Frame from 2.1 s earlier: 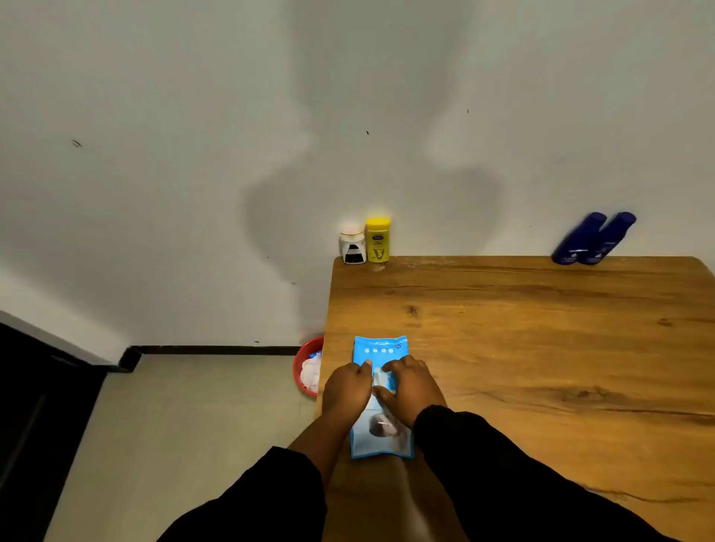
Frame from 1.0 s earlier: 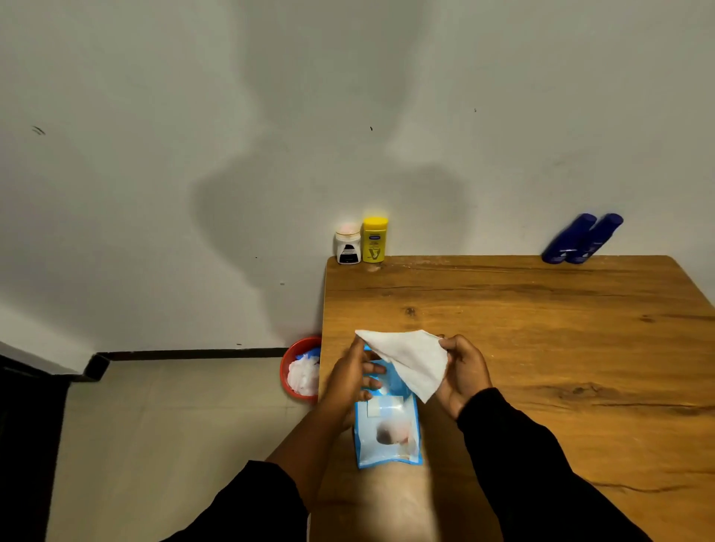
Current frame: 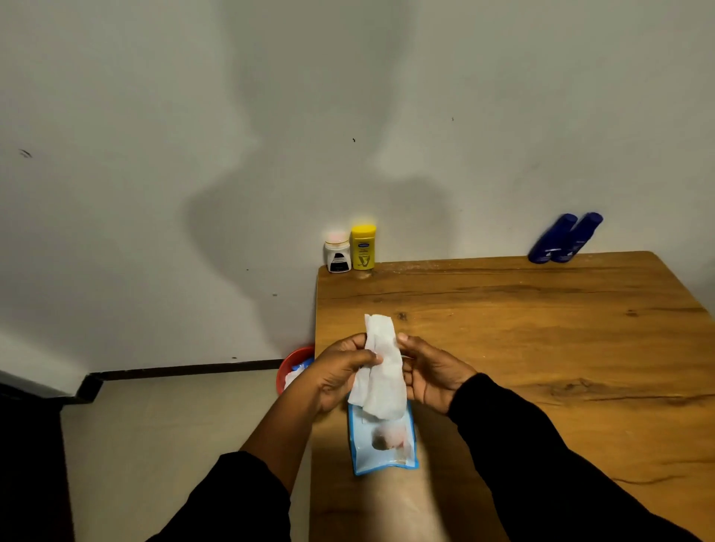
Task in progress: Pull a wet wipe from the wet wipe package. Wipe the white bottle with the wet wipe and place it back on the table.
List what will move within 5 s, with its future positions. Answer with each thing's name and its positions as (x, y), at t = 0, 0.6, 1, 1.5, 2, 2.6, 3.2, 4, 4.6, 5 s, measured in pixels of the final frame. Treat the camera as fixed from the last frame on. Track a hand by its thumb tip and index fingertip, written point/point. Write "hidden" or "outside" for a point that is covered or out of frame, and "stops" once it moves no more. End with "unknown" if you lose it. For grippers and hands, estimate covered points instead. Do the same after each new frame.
white wet wipe: (380, 370) (383, 374) (387, 370) (386, 354) (375, 327) (360, 281) (360, 280) (474, 306) (498, 320) (501, 317)
white bottle with pink cap: (336, 255) (336, 255) (336, 255) (336, 255) (336, 255) (336, 255) (344, 258) (432, 316) (477, 344) (514, 368)
left hand: (381, 360)/(387, 342) (382, 353)/(382, 347) (376, 360)/(382, 344) (377, 332)/(379, 323) (370, 297)/(365, 299) (343, 263)/(329, 232) (346, 258)/(337, 240) (444, 315)/(435, 290) (502, 337)/(477, 310) (522, 328)/(519, 304)
right hand: (390, 341)/(378, 349) (381, 361)/(371, 351) (393, 351)/(387, 333) (408, 307)/(393, 323) (372, 317)/(370, 317) (361, 267)/(369, 268) (361, 266)/(366, 269) (478, 294)/(471, 305) (531, 347)/(499, 314) (540, 332)/(508, 305)

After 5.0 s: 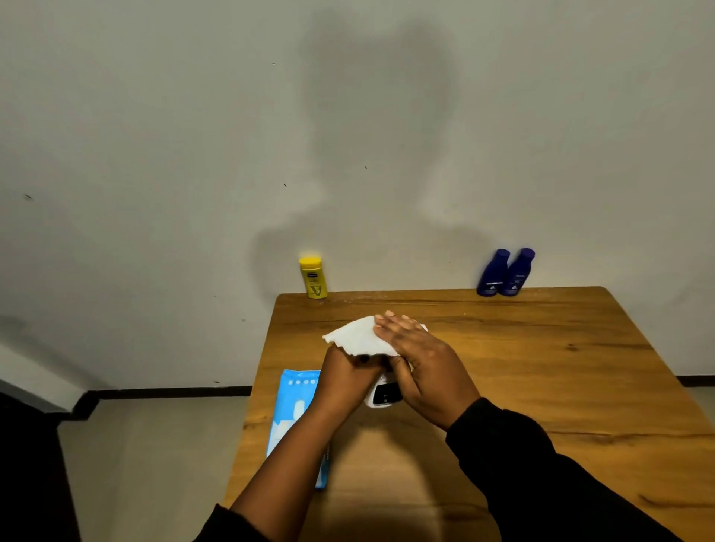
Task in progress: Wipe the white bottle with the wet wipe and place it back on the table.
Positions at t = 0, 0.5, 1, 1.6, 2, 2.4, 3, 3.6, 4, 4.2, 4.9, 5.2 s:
white wet wipe: (363, 336) (393, 304) (375, 304) (364, 326) (381, 305) (364, 342) (371, 352) (374, 334) (384, 295) (399, 328) (356, 316) (374, 294)
white bottle with pink cap: (384, 386) (378, 356) (370, 363) (364, 365) (376, 338) (364, 343) (347, 349) (361, 339) (376, 336) (377, 335) (381, 348) (383, 353)
left hand: (388, 348)/(385, 326) (364, 318)/(385, 331) (372, 324)/(389, 344) (361, 324)/(376, 335) (366, 317)/(376, 323) unknown
right hand: (394, 351)/(374, 326) (395, 329)/(385, 342) (390, 326)/(378, 315) (382, 346)/(361, 343) (399, 342)/(387, 318) (394, 357)/(385, 318) (383, 362)/(368, 347) (400, 353)/(397, 323) (396, 326)/(395, 298) (401, 349)/(396, 330) (373, 340)/(355, 308) (399, 308)/(384, 282)

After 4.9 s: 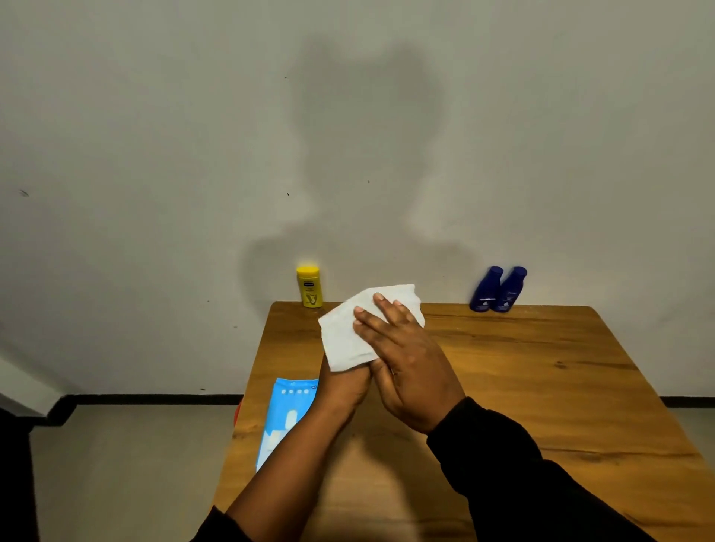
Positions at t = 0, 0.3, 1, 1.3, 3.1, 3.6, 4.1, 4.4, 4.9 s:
white wet wipe: (357, 326) (376, 305) (356, 347) (354, 329) (353, 326) (360, 344) (367, 360) (377, 351) (334, 357)
white bottle with pink cap: (380, 359) (382, 365) (368, 401) (364, 379) hidden hidden (334, 338) (329, 327) (280, 293)
left hand: (367, 389)/(356, 352) (384, 328)/(389, 320) (376, 342)/(398, 336) (363, 325)/(385, 325) unknown
right hand: (374, 351)/(357, 319) (400, 320)/(385, 294) (381, 373)/(357, 340) (386, 349)/(363, 323) (378, 347)/(366, 313) unknown

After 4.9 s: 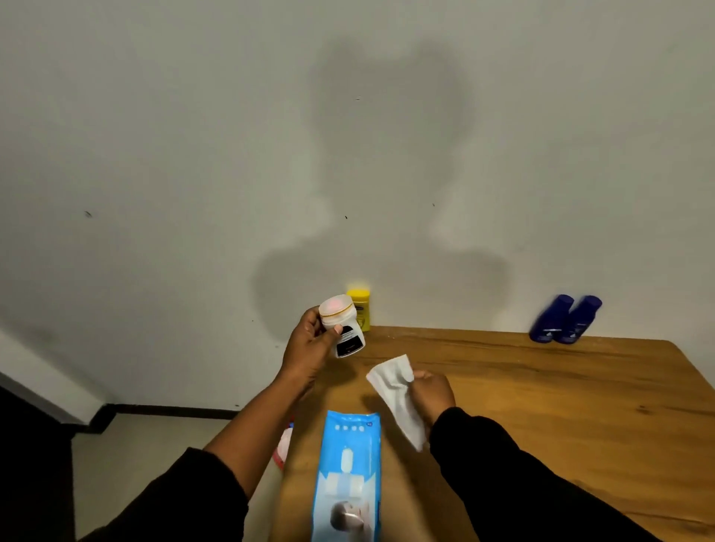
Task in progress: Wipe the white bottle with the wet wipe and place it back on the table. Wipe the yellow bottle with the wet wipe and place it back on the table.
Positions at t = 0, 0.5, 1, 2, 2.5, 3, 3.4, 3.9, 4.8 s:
white wet wipe: (398, 397) (345, 352) (332, 349) (330, 348) (329, 349) (350, 351) (365, 343) (387, 343) (501, 438)
white bottle with pink cap: (343, 326) (336, 318) stops
yellow lotion bottle: (361, 308) (361, 308) (361, 308) (361, 308) (361, 308) (361, 308) (360, 311) (371, 327) (450, 406)
left hand: (339, 328)/(333, 308) (328, 315)/(330, 299) (327, 313)/(329, 301) (330, 314)/(324, 315) (329, 312)/(326, 314) (326, 308)/(326, 298) (346, 312)/(350, 292) (368, 305)/(366, 288) (479, 388)/(463, 375)
right hand: (402, 382)/(396, 385) (336, 319)/(346, 321) (327, 310)/(328, 324) (332, 306)/(326, 325) (333, 311)/(328, 325) (356, 319)/(364, 321) (358, 305)/(368, 292) (372, 311)/(376, 310) (468, 406)/(468, 405)

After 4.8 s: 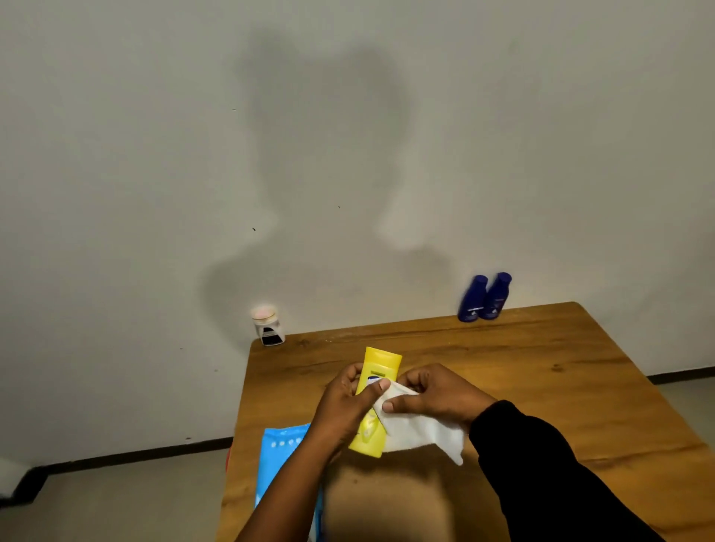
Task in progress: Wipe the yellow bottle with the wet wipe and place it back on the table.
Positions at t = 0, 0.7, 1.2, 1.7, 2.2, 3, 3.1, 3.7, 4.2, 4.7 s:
white wet wipe: (416, 426) (465, 428) (430, 378) (419, 404) (439, 375) (399, 399) (408, 373) (437, 407) (405, 414) (385, 455)
yellow lotion bottle: (374, 402) (400, 423) (403, 406) (407, 415) (411, 426) (380, 447) (387, 432) (382, 404) (373, 397) (363, 389)
left hand: (391, 382)/(382, 370) (407, 414)/(400, 395) (416, 416)/(419, 392) (416, 423)/(414, 390) (415, 418)/(410, 391) (391, 399)/(407, 387) (398, 401)/(408, 388) (387, 389)/(391, 388) unknown
right hand: (380, 402)/(385, 400) (459, 404)/(454, 398) (447, 403)/(425, 375) (441, 424)/(420, 369) (448, 376)/(426, 362) (423, 426)/(387, 380) (433, 393)/(398, 355) (439, 397)/(421, 386) (414, 442)/(408, 385) (405, 465)/(392, 405)

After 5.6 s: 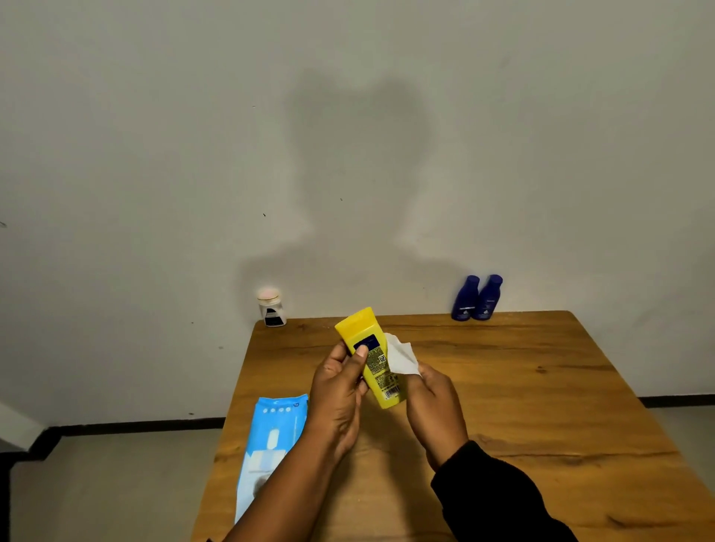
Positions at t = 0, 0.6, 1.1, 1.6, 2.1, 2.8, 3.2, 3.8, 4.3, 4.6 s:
white wet wipe: (401, 355) (408, 344) (388, 349) (387, 356) (364, 355) (350, 381) (403, 373) (353, 387) (339, 364) (334, 390)
yellow lotion bottle: (372, 359) (384, 362) (365, 367) (380, 394) (374, 406) (348, 337) (343, 369) (355, 337) (342, 337) (334, 338)
left hand: (366, 350)/(371, 335) (381, 362)/(376, 336) (379, 366)/(381, 342) (380, 376)/(380, 346) (359, 360)/(373, 354) (346, 349)/(351, 343) (328, 354)/(343, 349) (345, 358)/(359, 354) unknown
right hand: (406, 367)/(385, 363) (403, 352)/(383, 346) (405, 358)/(387, 327) (405, 362)/(388, 320) (384, 379)/(368, 338) (378, 410)/(351, 358) (415, 373)/(398, 363) (353, 417)/(336, 364) (361, 394)/(337, 350) (355, 410)/(334, 371)

